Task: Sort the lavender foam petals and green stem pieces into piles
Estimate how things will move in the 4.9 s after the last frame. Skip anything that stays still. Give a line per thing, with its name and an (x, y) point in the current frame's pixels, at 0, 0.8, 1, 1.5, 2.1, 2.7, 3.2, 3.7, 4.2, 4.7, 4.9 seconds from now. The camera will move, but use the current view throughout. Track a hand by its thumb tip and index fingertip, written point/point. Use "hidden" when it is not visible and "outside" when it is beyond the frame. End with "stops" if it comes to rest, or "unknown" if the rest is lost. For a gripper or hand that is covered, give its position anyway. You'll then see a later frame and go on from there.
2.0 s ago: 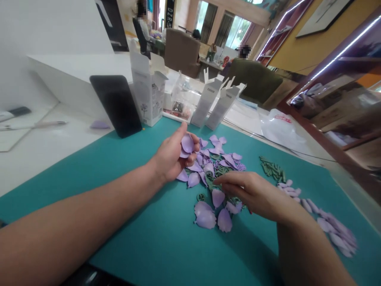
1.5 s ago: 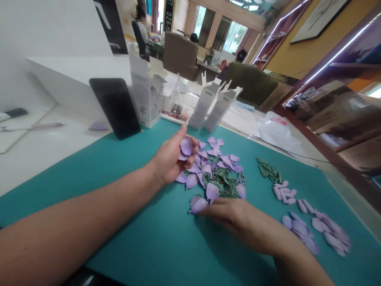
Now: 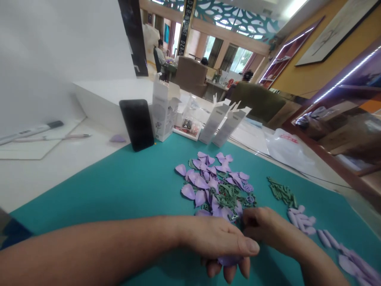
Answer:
small stack of lavender petals: (229, 260) (227, 263) (228, 261) (228, 260) (228, 260) (229, 259) (229, 258) (229, 257) (228, 248) (234, 220) (240, 243)
left hand: (258, 250)/(245, 279) (264, 259)/(235, 267) (259, 253)/(235, 265) (258, 250)/(242, 272) (258, 250)/(245, 273) (257, 249)/(250, 280) (256, 249)/(251, 280) (257, 247)/(246, 275) (257, 235)/(244, 261) (266, 238)/(235, 220) (263, 268)/(241, 233)
right hand: (252, 232)/(251, 235) (213, 177)/(207, 176) (218, 178)/(210, 178) (216, 178)/(210, 180) (222, 171)/(212, 166) (229, 169)/(219, 169) (218, 176)/(212, 175) (208, 181)/(210, 179) (216, 165)/(214, 172) (235, 201)/(217, 207) (244, 216)/(224, 219)

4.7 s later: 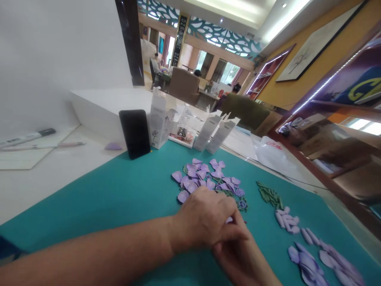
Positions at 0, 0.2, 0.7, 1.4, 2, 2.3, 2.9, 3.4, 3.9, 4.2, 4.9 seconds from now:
small stack of lavender petals: (229, 220) (235, 242) (273, 265) (314, 262) (295, 251) (294, 252) hidden hidden hidden hidden hidden
large broad lavender petal: (200, 224) (200, 224) (200, 224) (200, 224) (200, 224) (200, 224) (200, 224) (200, 224) (200, 224) (197, 227) (191, 233)
small lavender petal: hidden hidden hidden hidden hidden hidden (237, 180) (237, 180) (227, 180) (226, 185) (222, 178)
left hand: (256, 233)/(229, 222) (255, 264)/(235, 234) (261, 271)/(250, 236) (257, 271)/(235, 257) (252, 274)/(231, 257) (249, 250)/(237, 252) (219, 183)/(220, 196) (215, 180)/(216, 190) (222, 192)/(219, 197) (227, 251)/(219, 225) (203, 212)/(203, 218)
right hand: (229, 203)/(214, 210) (237, 216)/(220, 221) (273, 240)/(263, 239) (317, 248)/(312, 252) (300, 249)/(294, 242) (303, 246)/(298, 238) (246, 181)/(238, 179) (241, 178)/(239, 182) (230, 178)/(227, 174) (231, 177)/(225, 176) (225, 183)/(219, 181)

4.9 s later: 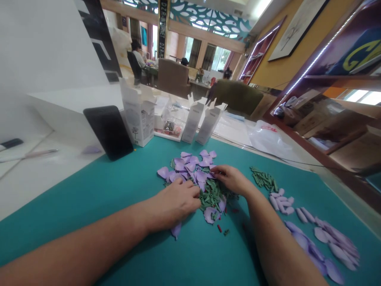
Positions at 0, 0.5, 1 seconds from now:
left hand: (188, 207)/(188, 213) (186, 250)/(186, 223) (178, 214)/(183, 211)
right hand: (215, 174)/(209, 172) (236, 167)/(230, 166) (216, 156)/(214, 153)

